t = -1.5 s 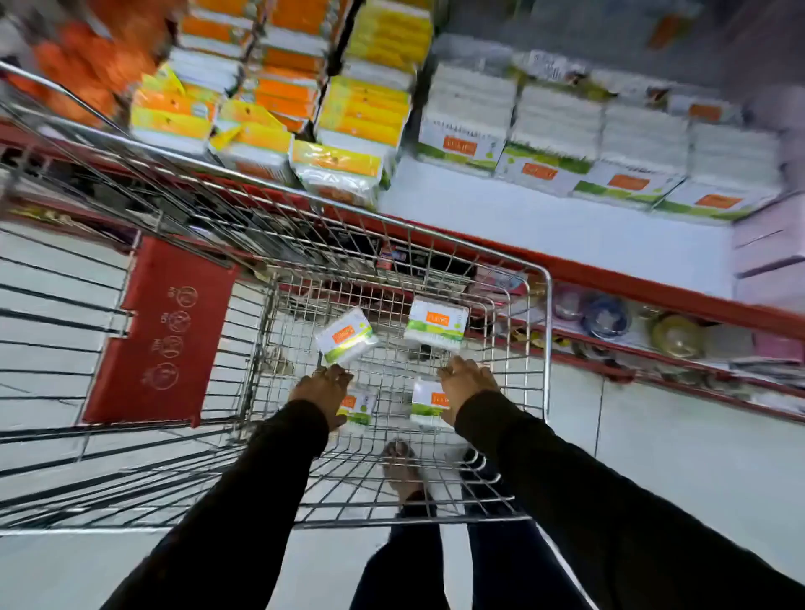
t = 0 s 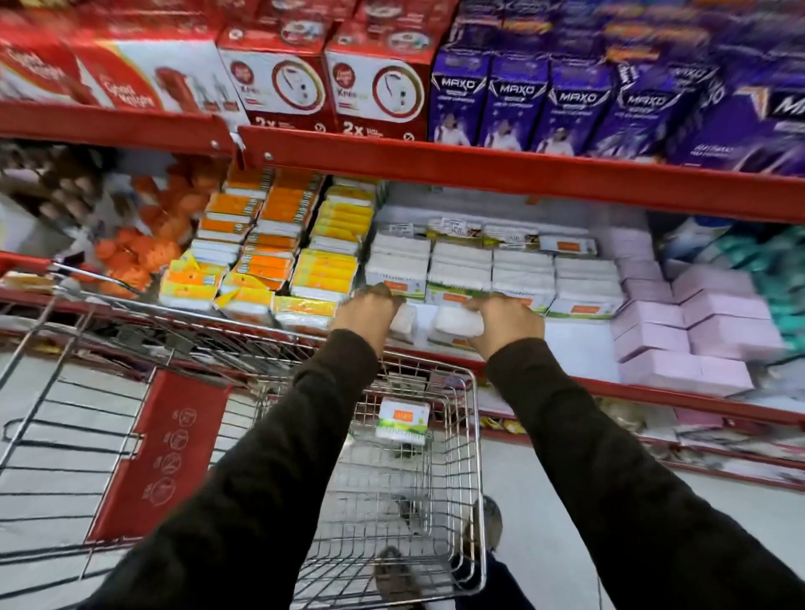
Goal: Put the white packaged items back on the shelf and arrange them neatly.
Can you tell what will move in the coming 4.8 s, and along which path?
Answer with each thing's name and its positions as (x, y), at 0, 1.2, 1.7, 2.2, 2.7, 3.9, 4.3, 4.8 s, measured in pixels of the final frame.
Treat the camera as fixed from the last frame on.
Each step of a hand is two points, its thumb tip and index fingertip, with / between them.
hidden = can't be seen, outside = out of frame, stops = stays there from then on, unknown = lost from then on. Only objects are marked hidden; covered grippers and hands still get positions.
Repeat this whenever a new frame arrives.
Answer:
white and green Tulips pack: hidden (334, 433) (338, 447) (356, 419) (540, 355) (533, 332) (533, 308) (529, 305)
white and green Tulips pack: (402, 421) (393, 417) (393, 444) (425, 407) (608, 346) (598, 343) (592, 317) (594, 318)
left hand: (378, 321)/(398, 300) (336, 459)/(310, 415) (326, 463)/(324, 434) (340, 438)/(337, 404) (502, 360)/(525, 328) (526, 321)/(517, 340) (521, 295)/(513, 317) (470, 335)/(469, 357)
right hand: (474, 333)/(463, 303) (397, 438)/(408, 394) (406, 454)/(407, 429) (448, 428)/(432, 389) (637, 354)/(613, 320) (634, 339)/(591, 357) (609, 312)/(587, 321) (574, 306)/(540, 331)

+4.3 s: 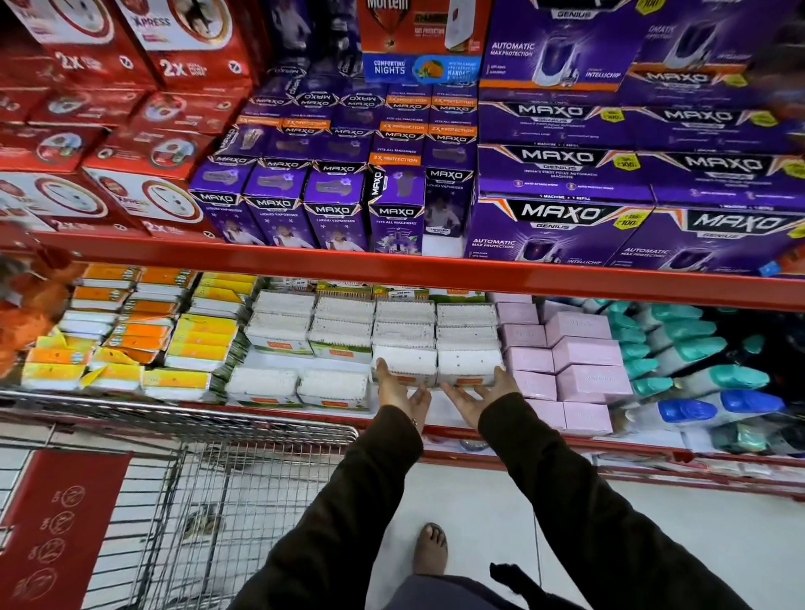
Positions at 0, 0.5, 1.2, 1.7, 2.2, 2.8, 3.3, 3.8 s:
white and green Tulips pack: (263, 386) (263, 386) (263, 386) (263, 385) (276, 355) (269, 354) stops
white and green Tulips pack: (335, 389) (334, 389) (339, 359) (330, 358) stops
left hand: (386, 356)/(393, 372) (338, 400)/(351, 415) (306, 348)/(327, 370) (237, 384)/(268, 392) (239, 338)/(272, 363) (293, 325)/(264, 295) (315, 341)/(307, 303) (400, 339)/(390, 302)
right hand: (479, 363)/(464, 371) (442, 363)/(419, 384) (423, 352)/(409, 371) (370, 358)/(362, 383) (351, 341)/(348, 368) (343, 332)/(365, 302) (336, 347)/(353, 310) (427, 341)/(441, 313)

